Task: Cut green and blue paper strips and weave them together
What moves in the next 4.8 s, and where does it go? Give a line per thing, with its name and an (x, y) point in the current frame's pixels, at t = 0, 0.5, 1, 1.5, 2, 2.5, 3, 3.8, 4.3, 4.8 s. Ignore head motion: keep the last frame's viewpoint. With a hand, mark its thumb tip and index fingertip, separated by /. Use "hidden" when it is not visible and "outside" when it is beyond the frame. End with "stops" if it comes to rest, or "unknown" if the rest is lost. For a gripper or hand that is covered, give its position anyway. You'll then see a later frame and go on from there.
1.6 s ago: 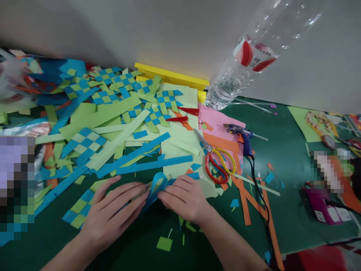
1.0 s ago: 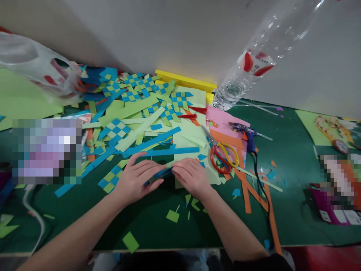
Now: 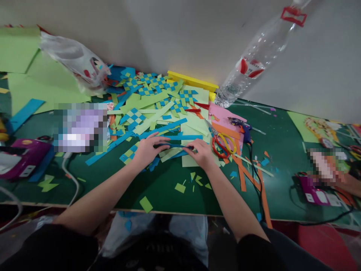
blue paper strip: (178, 138) (178, 138) (177, 139) (178, 138) (178, 138) (178, 139) (179, 139) (177, 138) (179, 137) (180, 129)
left hand: (168, 145)/(170, 141) (169, 144)/(169, 144) (165, 140)/(167, 140) (166, 141)/(167, 140) (168, 139)/(165, 139) (167, 139)/(165, 138) (166, 141)/(167, 137) (168, 139)/(168, 138) (168, 139)/(167, 136) (170, 130)/(170, 128)
right hand: (184, 149)/(185, 148) (185, 146)/(189, 146) (188, 144)/(187, 139) (189, 142)/(189, 140) (190, 141)/(189, 139) (192, 141)/(191, 140) (193, 141)/(191, 138) (190, 139)/(187, 136) (189, 139)/(190, 139) (202, 133)/(195, 129)

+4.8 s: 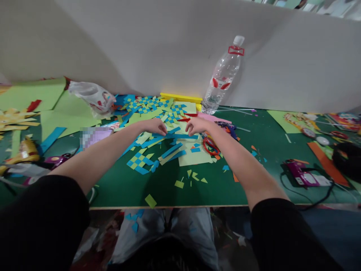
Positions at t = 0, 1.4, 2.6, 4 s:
blue paper strip: (164, 136) (179, 116) (177, 116) (176, 122)
left hand: (165, 136)/(166, 135) (183, 117)/(182, 122) (175, 118)/(174, 119) (173, 124)/(173, 125)
right hand: (192, 135)/(186, 134) (183, 120)/(180, 113) (183, 119)/(183, 119) (183, 124)/(183, 124)

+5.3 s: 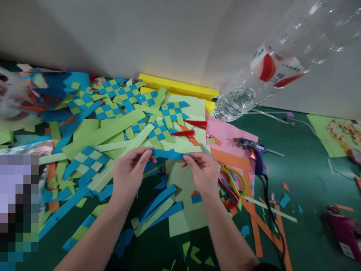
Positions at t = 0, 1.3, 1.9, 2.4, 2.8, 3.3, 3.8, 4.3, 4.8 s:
blue paper strip: (168, 154) (167, 150) (193, 144) (190, 147) stops
blue paper strip: (153, 166) (153, 166) (159, 166) (159, 155) (169, 170) (168, 155) (160, 154) (165, 163) (167, 159)
left hand: (152, 151)/(154, 149) (149, 150)/(149, 147) (155, 171)/(155, 164) (157, 160)/(155, 161) (168, 172)/(169, 174) (160, 157)/(163, 150) (160, 160)/(156, 143) (160, 163)/(166, 152) (149, 154)/(155, 150)
right hand: (184, 156)/(185, 155) (185, 157)/(186, 156) (200, 153)/(207, 142) (178, 165)/(187, 149) (176, 166)/(174, 169) (175, 173)/(165, 156) (171, 174)/(162, 162) (173, 166)/(172, 156) (183, 161)/(185, 156)

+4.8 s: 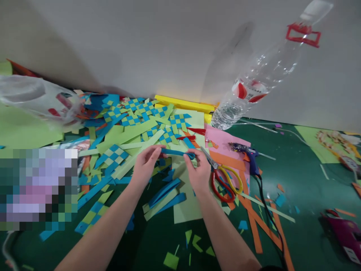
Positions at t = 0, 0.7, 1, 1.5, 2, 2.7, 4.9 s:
blue paper strip: (174, 153) (173, 153) (170, 152) (168, 151) (166, 151) (164, 156) (164, 158)
left hand: (161, 148)/(165, 147) (165, 151)/(165, 152) (158, 147)/(159, 146) (156, 146)/(157, 143) (153, 146)/(153, 143) (193, 101)/(198, 101) (217, 105)/(217, 99)
right hand: (186, 155)/(187, 152) (181, 157)/(183, 152) (180, 157)/(179, 156) (180, 158)/(178, 156) (180, 159)/(178, 158) (178, 161)/(176, 160) (177, 161)/(175, 160)

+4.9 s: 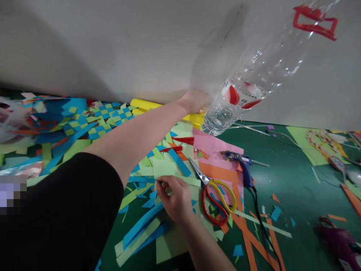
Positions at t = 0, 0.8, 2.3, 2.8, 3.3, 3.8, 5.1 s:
blue paper strip: (143, 179) (143, 171) (143, 201) (142, 219) (137, 203) stops
yellow tassel: (202, 111) (138, 122) (132, 137) stops
pale green paper strip: (113, 173) (113, 173) (113, 173) (113, 173) (113, 173) (123, 171) (153, 200)
left hand: (207, 109)/(207, 102) (135, 123)/(131, 124) (138, 208)/(141, 195) (138, 228)/(142, 219) (99, 199)/(102, 182) (115, 178)/(116, 174) (134, 180)/(157, 168)
right hand: (158, 183)/(156, 182) (161, 182)/(160, 180) (172, 177)/(170, 170) (177, 177)/(170, 170) (172, 177)/(167, 171) (170, 178)/(165, 172) (172, 180)/(165, 172)

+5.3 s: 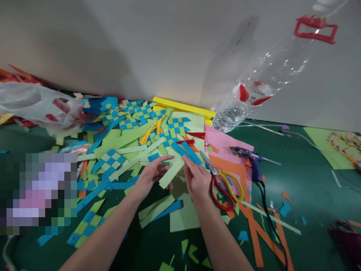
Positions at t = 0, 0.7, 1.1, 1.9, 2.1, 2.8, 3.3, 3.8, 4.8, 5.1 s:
pale green paper strip: (171, 172) (175, 158) (172, 159) (171, 162) (171, 164) (170, 162) (166, 158) (164, 160) (169, 163) (170, 158)
left hand: (157, 161)/(174, 156) (167, 167)/(169, 157) (164, 166)/(170, 157) (160, 160)/(159, 150) (165, 164)/(161, 151) (161, 159)/(157, 151) (158, 157)/(154, 149) (155, 155)/(156, 155) (157, 158)/(155, 156) (157, 158)/(153, 152)
right hand: (186, 164)/(181, 156) (187, 165)/(188, 149) (177, 166)/(182, 153) (185, 160)/(186, 157) (186, 161)/(186, 157) (176, 167)/(179, 157) (178, 163)/(179, 161) (178, 162)/(180, 163) (182, 163)/(180, 164) (183, 163)/(181, 163)

